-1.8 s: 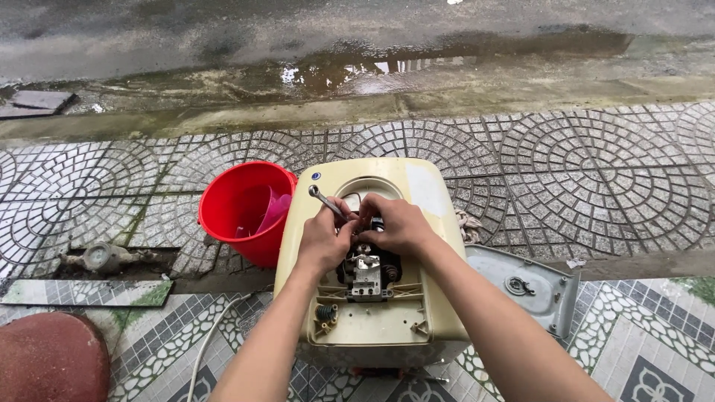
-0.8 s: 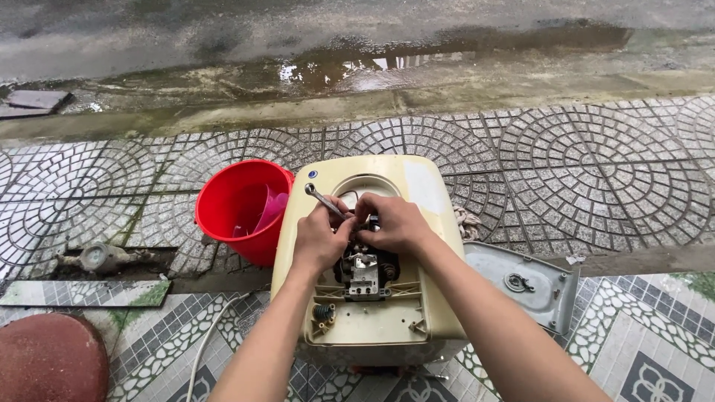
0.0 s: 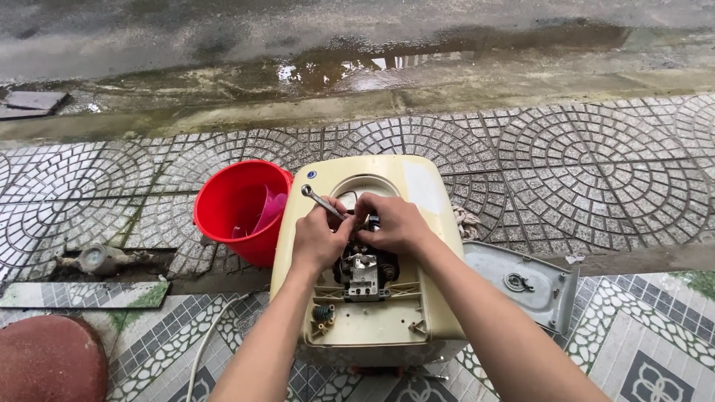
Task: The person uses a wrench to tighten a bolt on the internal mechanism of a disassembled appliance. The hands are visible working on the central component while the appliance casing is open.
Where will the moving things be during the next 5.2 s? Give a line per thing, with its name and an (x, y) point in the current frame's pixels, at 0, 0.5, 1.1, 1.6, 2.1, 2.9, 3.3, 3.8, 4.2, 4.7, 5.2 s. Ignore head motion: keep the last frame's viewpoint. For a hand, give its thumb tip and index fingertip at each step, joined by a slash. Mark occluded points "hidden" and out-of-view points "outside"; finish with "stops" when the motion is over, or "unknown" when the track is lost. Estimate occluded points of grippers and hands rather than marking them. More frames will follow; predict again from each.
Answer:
silver combination wrench: (328, 207) (329, 206) (329, 208) (326, 213) (297, 215) (316, 215) (320, 215) (325, 215) (331, 215) (315, 212) (318, 213)
left hand: (353, 220)/(343, 215) (353, 221)/(342, 215) (353, 222)/(343, 215) (346, 224)/(341, 219) (319, 211)/(313, 213) (340, 218)/(334, 219) (342, 220)/(336, 218) (348, 222)/(341, 218) (352, 225)/(345, 221) (343, 218)/(337, 216) (340, 219)/(337, 219)
right hand: (357, 235)/(358, 219) (357, 235)/(358, 220) (357, 236)/(359, 222) (357, 237)/(359, 221) (358, 236)/(359, 222) (365, 231)/(359, 210) (363, 237)/(350, 220) (376, 219)/(362, 216) (373, 221)/(362, 218) (358, 238)/(356, 220) (359, 233)/(360, 224)

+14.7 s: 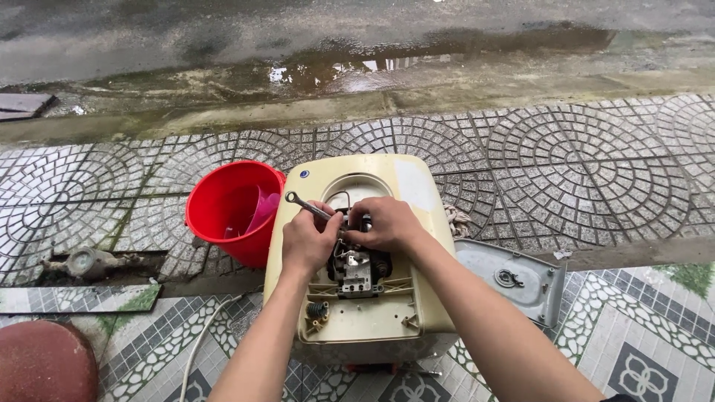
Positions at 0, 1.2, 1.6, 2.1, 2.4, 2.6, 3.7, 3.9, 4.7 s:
silver combination wrench: (317, 211) (301, 209) (300, 208) (300, 208) (303, 207) (306, 207) (306, 206) (314, 201) (306, 206)
left hand: (338, 216)/(332, 217) (312, 201)/(315, 210) (312, 200)/(314, 209) (315, 201)/(316, 209) (320, 201)/(320, 210) (324, 202)/(323, 211) (327, 203)/(322, 208) (326, 202)/(321, 206) (310, 203)/(319, 219)
right hand: (344, 235)/(350, 227) (352, 227)/(345, 215) (356, 228)/(344, 207) (355, 228)/(349, 209) (356, 225)/(348, 217) (358, 211)/(356, 204) (345, 231)/(346, 216) (350, 211)/(353, 199) (366, 234)/(371, 237)

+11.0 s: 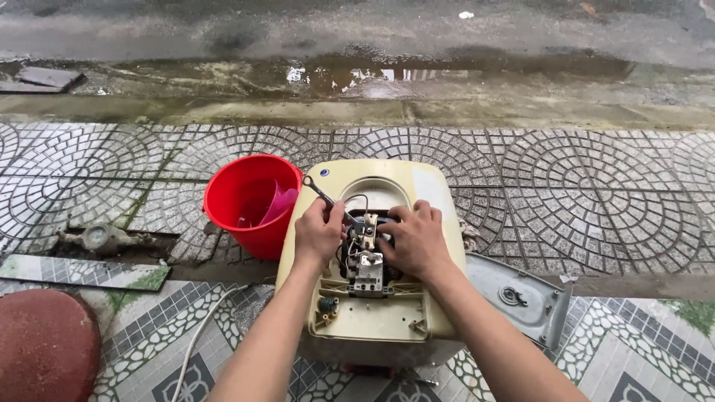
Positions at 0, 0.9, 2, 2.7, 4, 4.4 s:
right hand: (380, 240)/(381, 232) (381, 236)/(379, 225) (367, 232)/(368, 227) stops

